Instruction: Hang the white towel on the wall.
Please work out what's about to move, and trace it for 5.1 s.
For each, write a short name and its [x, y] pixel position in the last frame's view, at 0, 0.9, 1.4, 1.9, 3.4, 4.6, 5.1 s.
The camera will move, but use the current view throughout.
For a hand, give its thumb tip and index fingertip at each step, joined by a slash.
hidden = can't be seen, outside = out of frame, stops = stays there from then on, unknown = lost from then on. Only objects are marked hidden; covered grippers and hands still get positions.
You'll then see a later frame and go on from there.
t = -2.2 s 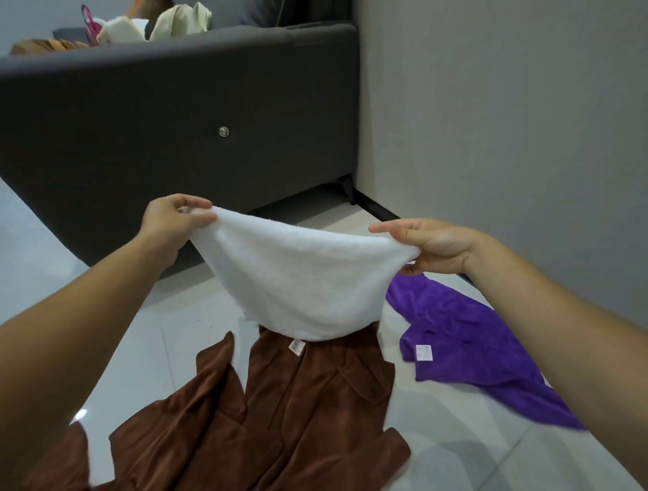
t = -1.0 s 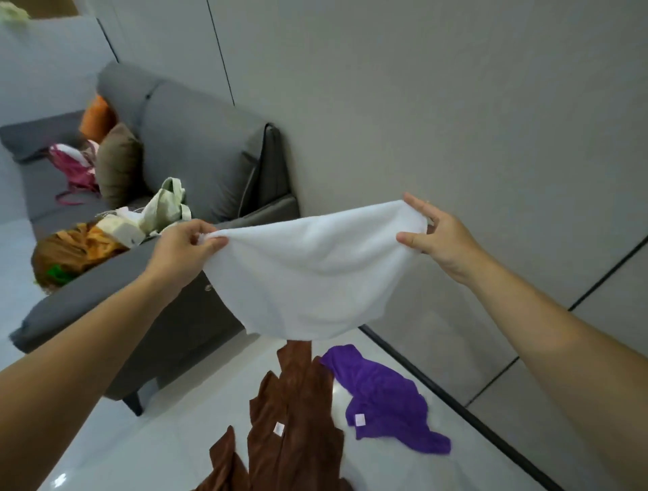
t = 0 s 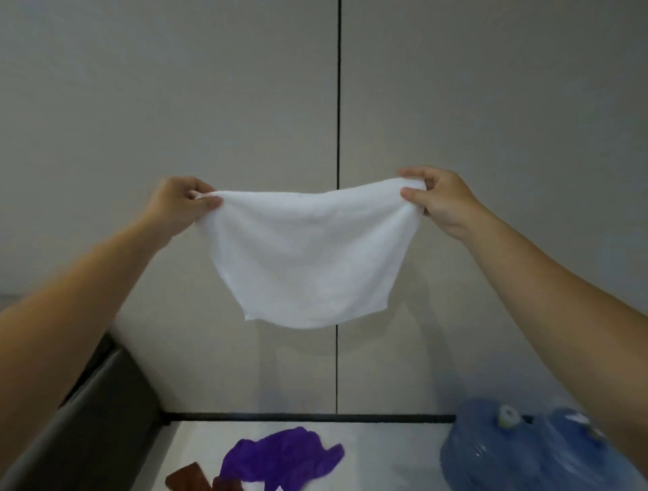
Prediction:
white towel: [316, 253] outside hidden hidden hidden hidden hidden
left hand: [218, 198]/[215, 193] outside unknown

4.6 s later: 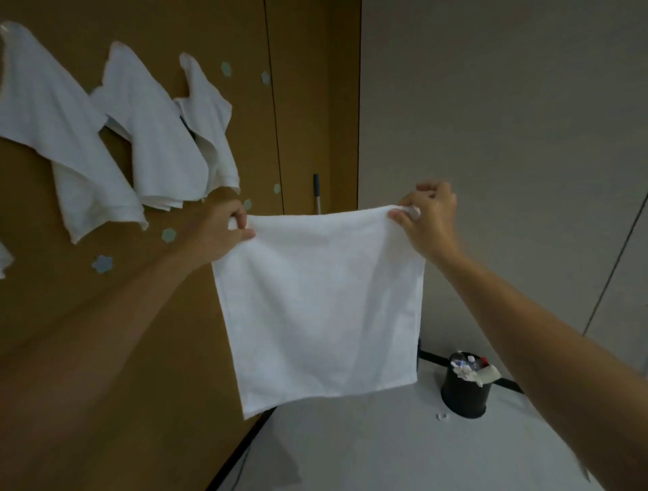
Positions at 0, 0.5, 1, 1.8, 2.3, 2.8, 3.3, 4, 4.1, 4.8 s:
white towel: [324, 304] [344, 252] [325, 204] [309, 169] [295, 157] [275, 144] [262, 135] [256, 138] [256, 138] [261, 136]
left hand: [254, 234]/[243, 229] [291, 197]/[304, 201] [295, 167]/[292, 164] [281, 132]/[287, 133] [265, 113]/[266, 111] [237, 92]/[242, 88] [222, 81]/[227, 71] [221, 89]/[224, 85] [225, 89]/[224, 88] [234, 88]/[231, 86]
right hand: [393, 211]/[401, 209] [390, 179]/[380, 180] [343, 164]/[338, 158] [310, 129]/[302, 129] [283, 116]/[280, 110] [259, 93]/[252, 87] [240, 81]/[233, 73] [237, 86]/[228, 78] [237, 86]/[227, 78] [238, 89]/[234, 86]

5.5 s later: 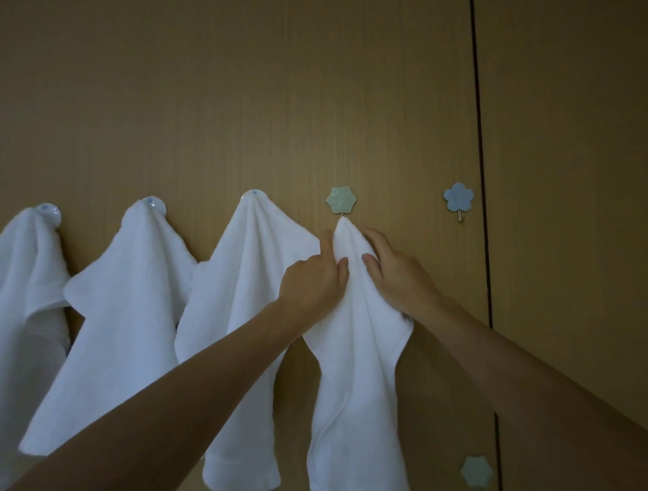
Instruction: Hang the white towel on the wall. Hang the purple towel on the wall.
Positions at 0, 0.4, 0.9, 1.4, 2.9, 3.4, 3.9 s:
left hand: [345, 252]/[330, 225] [355, 250]/[339, 218] [341, 260]/[329, 220] [302, 369]/[280, 308] unknown
right hand: [364, 252]/[363, 225] [368, 248]/[374, 214] [363, 261]/[378, 223] [323, 360]/[337, 292] unknown

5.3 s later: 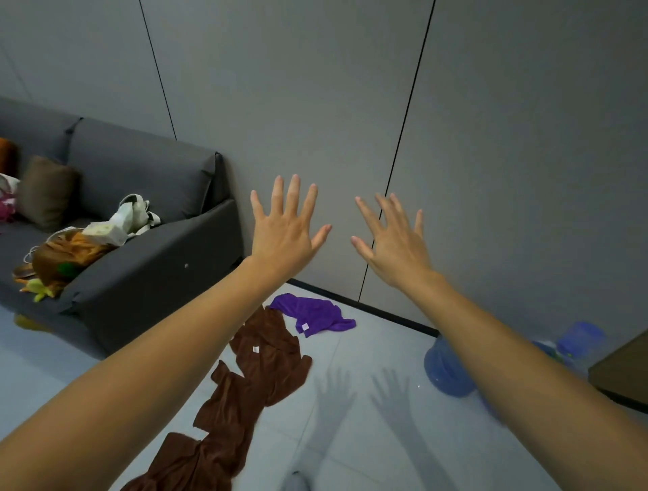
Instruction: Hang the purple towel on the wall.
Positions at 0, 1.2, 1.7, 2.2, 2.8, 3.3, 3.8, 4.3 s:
left hand: [330, 222]/[311, 180] [313, 171]/[296, 156] [301, 240]/[289, 230] [302, 281]/[293, 271] [310, 311]/[303, 303] [309, 322]/[308, 317] [309, 296]/[309, 299] [316, 292]/[315, 289]
right hand: [354, 235]/[362, 193] [329, 177]/[323, 158] [315, 246]/[311, 232] [311, 287]/[309, 275] [320, 307]/[319, 296] [321, 311]/[320, 301] [317, 310]/[316, 299] [323, 290]/[321, 288]

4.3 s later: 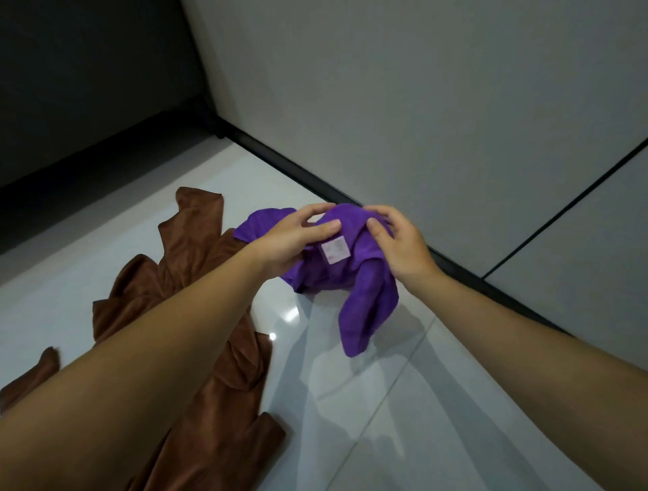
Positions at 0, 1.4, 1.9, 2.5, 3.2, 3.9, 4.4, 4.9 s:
purple towel: [339, 263] [371, 256] [375, 243] [370, 237] [344, 218] [354, 218] [335, 235] [339, 242]
left hand: [339, 224]/[339, 210] [369, 232]/[395, 210] [377, 220]/[374, 208] [375, 220]/[363, 171] [326, 146]/[327, 155] [307, 182]/[315, 146] [294, 183]/[301, 149] [300, 191]/[296, 161]
right hand: [368, 222]/[363, 211] [403, 177]/[390, 168] [396, 166]/[394, 151] [397, 162]/[384, 151] [372, 196]/[375, 177] [427, 160]/[411, 147] [402, 195]/[401, 185] [401, 197]/[397, 179]

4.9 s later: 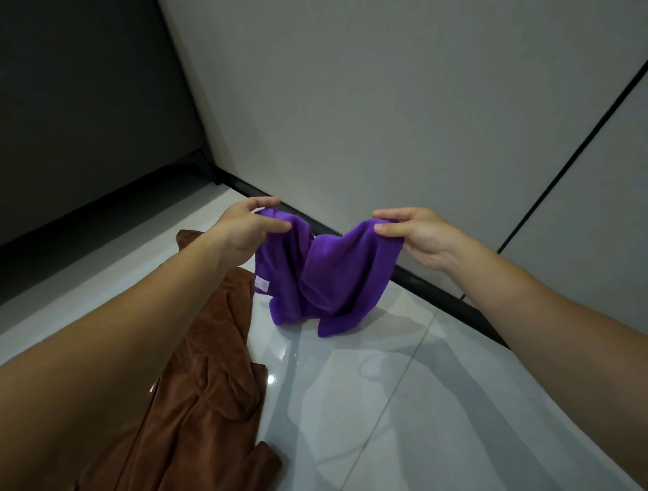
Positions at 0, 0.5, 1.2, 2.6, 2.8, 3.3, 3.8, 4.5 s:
purple towel: [324, 271] [322, 257] [322, 214] hidden hidden hidden hidden hidden
left hand: [288, 228]/[284, 204] [234, 190]/[244, 181] [214, 119]/[220, 120] unknown
right hand: [374, 230]/[370, 215] [391, 204]/[388, 208] [413, 140]/[410, 114] unknown

